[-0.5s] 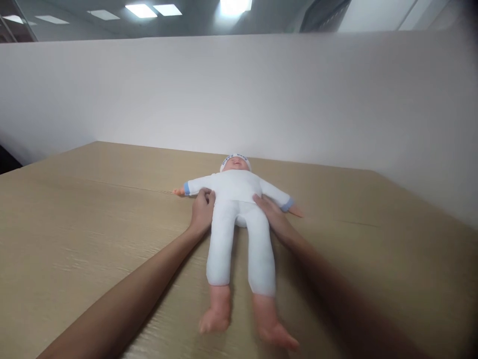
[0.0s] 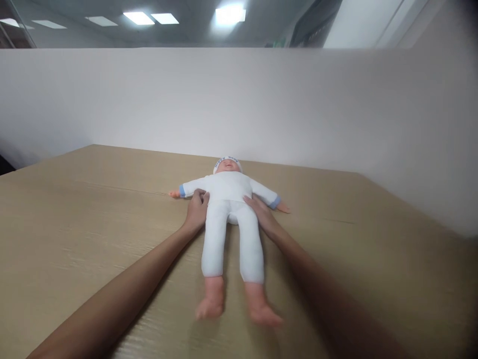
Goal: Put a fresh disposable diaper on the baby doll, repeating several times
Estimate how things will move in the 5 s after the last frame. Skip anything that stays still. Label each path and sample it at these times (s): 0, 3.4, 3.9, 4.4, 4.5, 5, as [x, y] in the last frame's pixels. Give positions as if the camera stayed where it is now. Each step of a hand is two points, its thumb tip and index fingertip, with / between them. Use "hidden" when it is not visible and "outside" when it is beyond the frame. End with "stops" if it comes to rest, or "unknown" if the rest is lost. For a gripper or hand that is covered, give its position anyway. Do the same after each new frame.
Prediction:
white disposable diaper: hidden outside [234, 347] outside outside outside
left hand: [208, 193]/[208, 196] outside/[217, 333] [189, 285]/[177, 304] [172, 345]/[160, 318] [150, 335]/[139, 297] [204, 268]/[251, 281]

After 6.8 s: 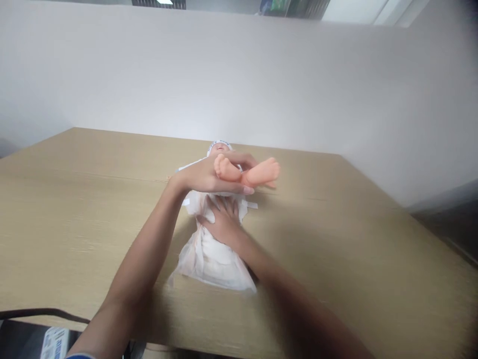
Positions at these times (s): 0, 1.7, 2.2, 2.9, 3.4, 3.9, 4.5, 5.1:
baby doll in white outfit: [220, 170] [220, 177] stops
white disposable diaper: [217, 244] [213, 242] [213, 242] [213, 242] [214, 235] [218, 206] [218, 210] [220, 199]
left hand: [251, 193]/[259, 178] [244, 233]/[258, 219] [199, 248]/[209, 233] [190, 253]/[203, 237] [191, 258]/[203, 237] [190, 255]/[202, 233] [192, 228]/[191, 215] [207, 177]/[197, 169]
right hand: [198, 216]/[208, 196] [244, 227]/[262, 211] [258, 236]/[247, 229] [251, 255]/[234, 240] [237, 248]/[225, 243] [241, 198]/[237, 195] [242, 203]/[236, 199] [247, 182]/[240, 187]

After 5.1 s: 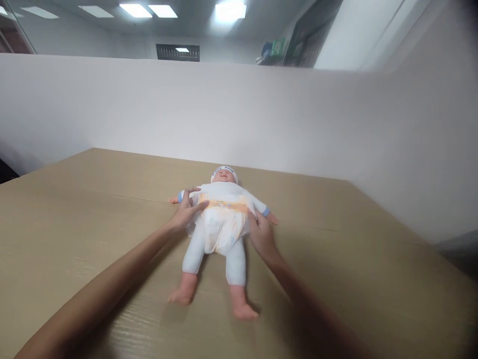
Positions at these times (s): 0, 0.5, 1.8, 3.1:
white disposable diaper: [221, 224] [219, 227] [219, 234] [219, 233]
left hand: [208, 201]/[199, 191] [207, 200]/[201, 192] [244, 230]/[245, 222] [246, 228]/[247, 214]
right hand: [248, 208]/[242, 212] [247, 211]/[238, 212] [255, 234]/[264, 241] [271, 220]/[278, 232]

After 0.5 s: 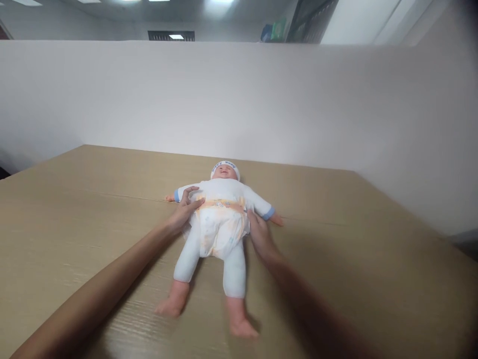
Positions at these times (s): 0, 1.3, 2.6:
left hand: [205, 198]/[198, 190] [246, 229]/[247, 221] [247, 227]/[248, 212]
right hand: [248, 208]/[238, 209] [257, 233]/[268, 240] [276, 219]/[284, 232]

